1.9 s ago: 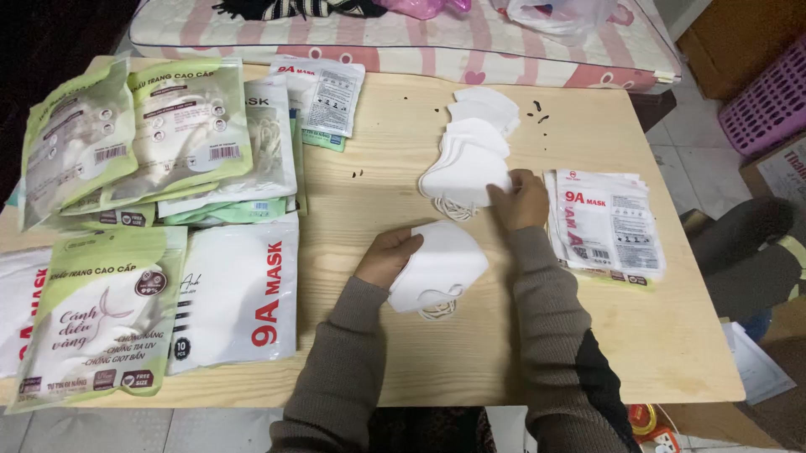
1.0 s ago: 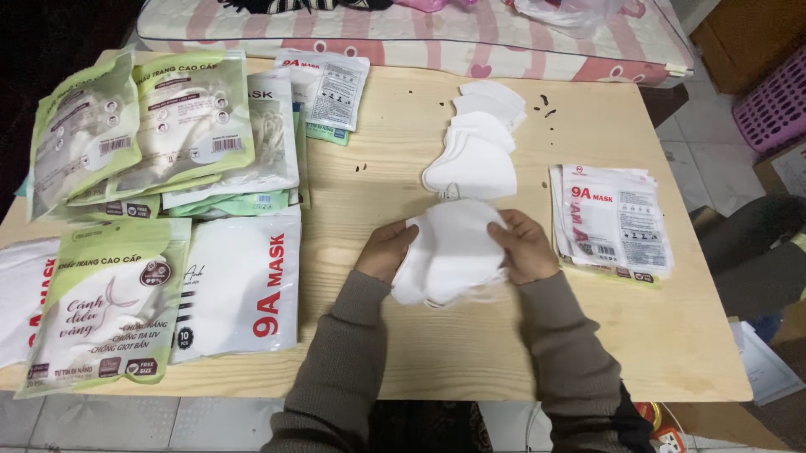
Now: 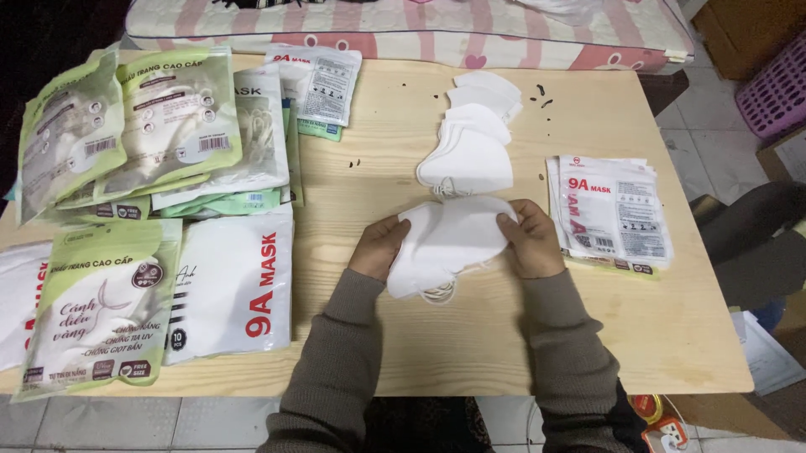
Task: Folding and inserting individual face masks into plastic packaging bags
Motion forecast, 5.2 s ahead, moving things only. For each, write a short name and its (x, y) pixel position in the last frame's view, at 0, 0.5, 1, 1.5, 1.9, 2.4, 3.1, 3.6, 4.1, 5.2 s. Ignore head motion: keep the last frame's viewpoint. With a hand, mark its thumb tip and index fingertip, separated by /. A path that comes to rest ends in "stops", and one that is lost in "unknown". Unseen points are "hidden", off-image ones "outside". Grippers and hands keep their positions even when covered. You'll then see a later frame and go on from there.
white folded face mask: (463, 232) (435, 252) hidden hidden hidden hidden hidden hidden hidden hidden
white folded face mask: (467, 164) (467, 164) (466, 164) (497, 149) (445, 243) (436, 251) hidden hidden hidden hidden
white folded face mask: hidden hidden hidden hidden (464, 162) (464, 162) (464, 162) (485, 158) (438, 250) hidden
right hand: (501, 213)/(504, 210) (463, 233)/(465, 225) (489, 177)/(518, 156) (536, 160)/(549, 154) (478, 226)/(482, 209) (468, 234)/(477, 226) (494, 177)/(521, 154) (530, 166)/(536, 162) (474, 233)/(478, 232) (500, 163)/(507, 159)

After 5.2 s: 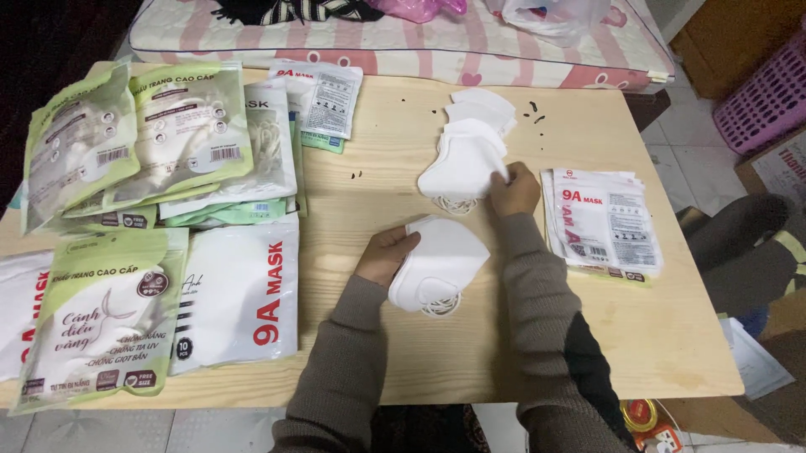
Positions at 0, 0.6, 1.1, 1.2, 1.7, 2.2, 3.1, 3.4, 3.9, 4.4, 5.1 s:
stack of white face masks: (437, 262) (441, 263) (434, 255) (432, 258) (438, 234) (434, 252) (448, 271) (443, 232) (415, 261) (422, 264) (422, 264)
white folded face mask: (466, 170) (449, 258) hidden hidden hidden hidden hidden hidden hidden hidden hidden
left hand: (422, 230)/(427, 229) (420, 231)/(426, 231) (409, 229)/(414, 227) (414, 231)/(419, 230) (399, 218)/(416, 216) (394, 221)/(414, 222) (436, 252)/(435, 238) (398, 213)/(393, 207) (395, 209)/(402, 210) (400, 211)/(419, 213) (396, 213)/(415, 218)
right hand: (498, 175)/(504, 172) (479, 241)/(483, 240) (479, 248)/(476, 213) (461, 259)/(457, 222) (440, 271)/(452, 242) (448, 267)/(453, 246) (465, 266)/(467, 240) (459, 249)/(473, 233) (429, 295)/(434, 258) (456, 259)/(453, 236) (453, 268)/(448, 235)

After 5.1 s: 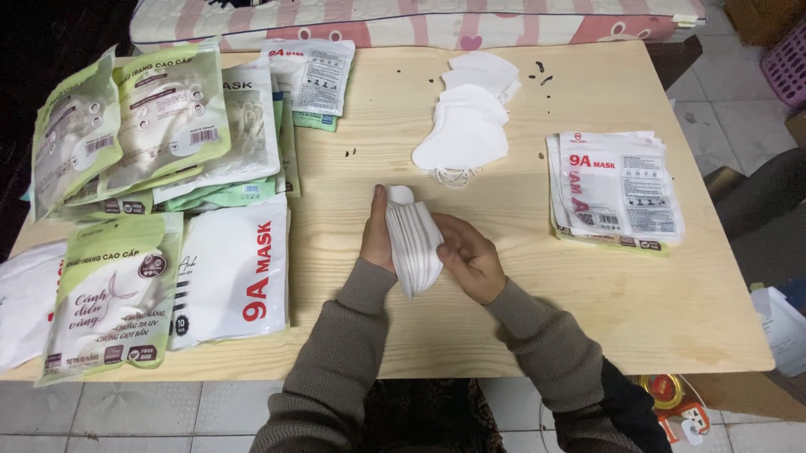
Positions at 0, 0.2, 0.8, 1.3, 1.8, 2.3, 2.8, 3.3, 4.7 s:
left hand: (387, 189)/(411, 194) (386, 186)/(413, 190) (387, 190)/(406, 191) (390, 188)/(403, 187) (389, 187)/(395, 188) stops
right hand: (440, 243)/(434, 210) (448, 239)/(436, 220) (442, 240)/(431, 222) (443, 244)/(436, 219) (442, 246)/(437, 228) (429, 255)/(431, 225) (433, 253)/(430, 232) (449, 241)/(432, 227) (436, 253)/(432, 222)

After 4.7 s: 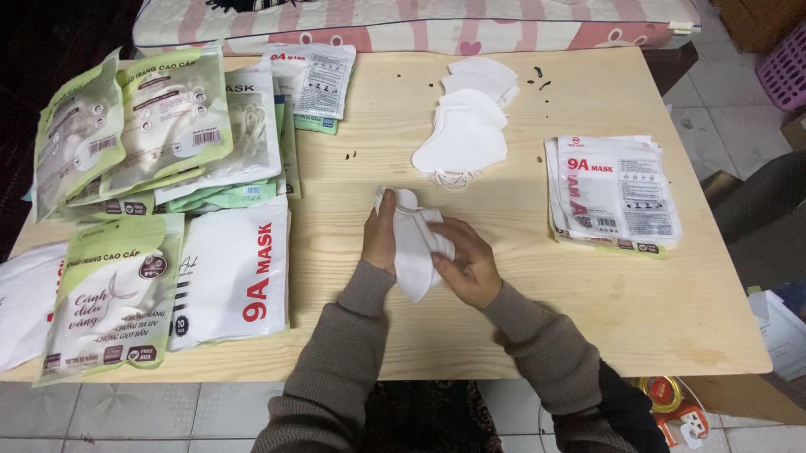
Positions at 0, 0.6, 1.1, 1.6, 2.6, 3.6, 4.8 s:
stack of white face masks: (416, 245) (430, 211) (407, 187) (400, 185) (540, 281) (566, 295) (574, 297)
white 9A MASK plastic bag: (615, 189) (615, 189) (615, 189) (610, 189) (444, 279) (405, 275) (381, 241)
left hand: (390, 190)/(391, 191) (394, 189)/(412, 186) (414, 209)/(408, 190) (408, 207)/(398, 187) (474, 340)/(460, 299) (458, 309)/(450, 271) (377, 294)/(376, 272)
right hand: (434, 255)/(431, 224) (461, 220)/(469, 195) (547, 212)/(548, 202) (588, 227)/(591, 219) (549, 290)/(555, 274) (572, 310)/(582, 292) (580, 314)/(595, 290)

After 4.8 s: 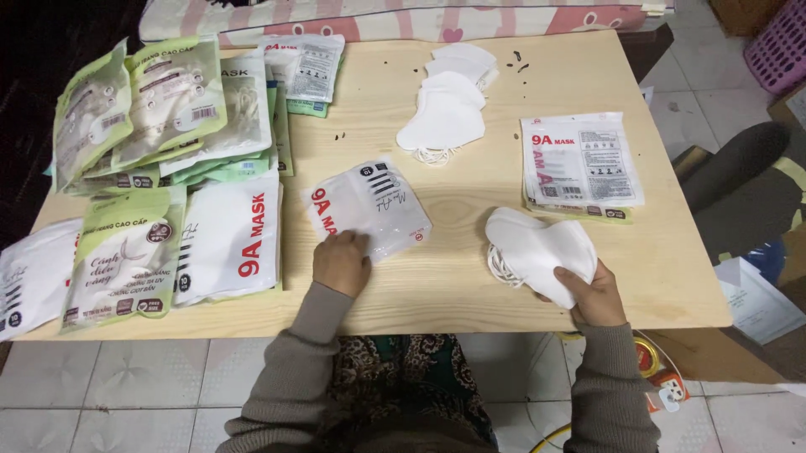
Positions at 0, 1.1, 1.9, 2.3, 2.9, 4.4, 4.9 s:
stack of white face masks: (542, 253) (461, 258) (440, 259) (418, 252) (422, 307) hidden hidden
white 9A MASK plastic bag: (369, 210) (382, 226) (391, 235) (406, 248) (418, 308) (221, 238) (214, 238)
left hand: (367, 262)/(367, 242) (415, 265)/(412, 249) (411, 258)/(411, 248) (442, 286)/(444, 272) (410, 287)/(380, 236) (287, 358)/(275, 343) (373, 190)/(364, 178)
right hand: (546, 267)/(560, 246) (472, 265)/(474, 253) (459, 282)/(459, 278) (438, 282)/(435, 280) (468, 312)/(453, 310) (257, 190)/(288, 171) (472, 142)/(481, 134)

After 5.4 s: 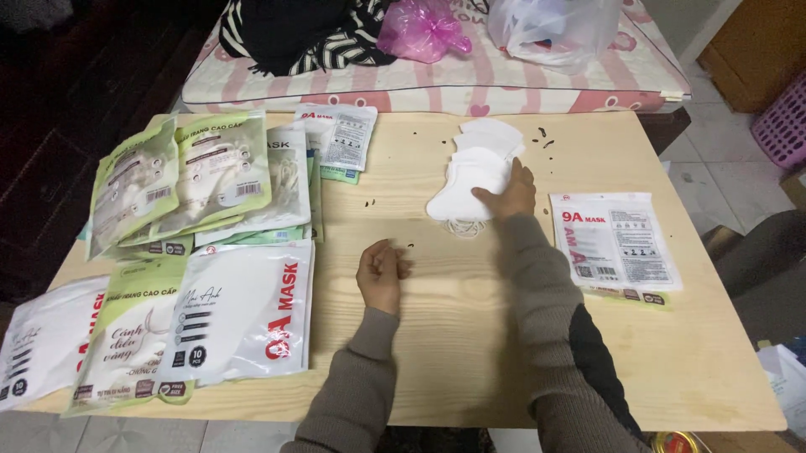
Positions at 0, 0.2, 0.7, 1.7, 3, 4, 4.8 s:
small pile of white face masks: (470, 189) (462, 191) (464, 247) (480, 247) stops
white folded face mask: hidden hidden hidden (437, 309) (431, 315) (424, 304) (420, 305)
white folded face mask: hidden hidden hidden (470, 244) (470, 248) (441, 293) (459, 277)
left hand: (391, 251)/(389, 242) (390, 250)/(389, 242) (400, 254)/(396, 244) (424, 273)/(431, 266) (427, 276)/(433, 277) (404, 261)/(413, 266) (412, 262)/(421, 255)
right hand: (475, 187)/(518, 159) (474, 187)/(507, 168) (480, 260)/(501, 240) (451, 276)/(447, 270) (493, 247)/(509, 223) (455, 278)/(457, 267) (482, 259)/(488, 251)

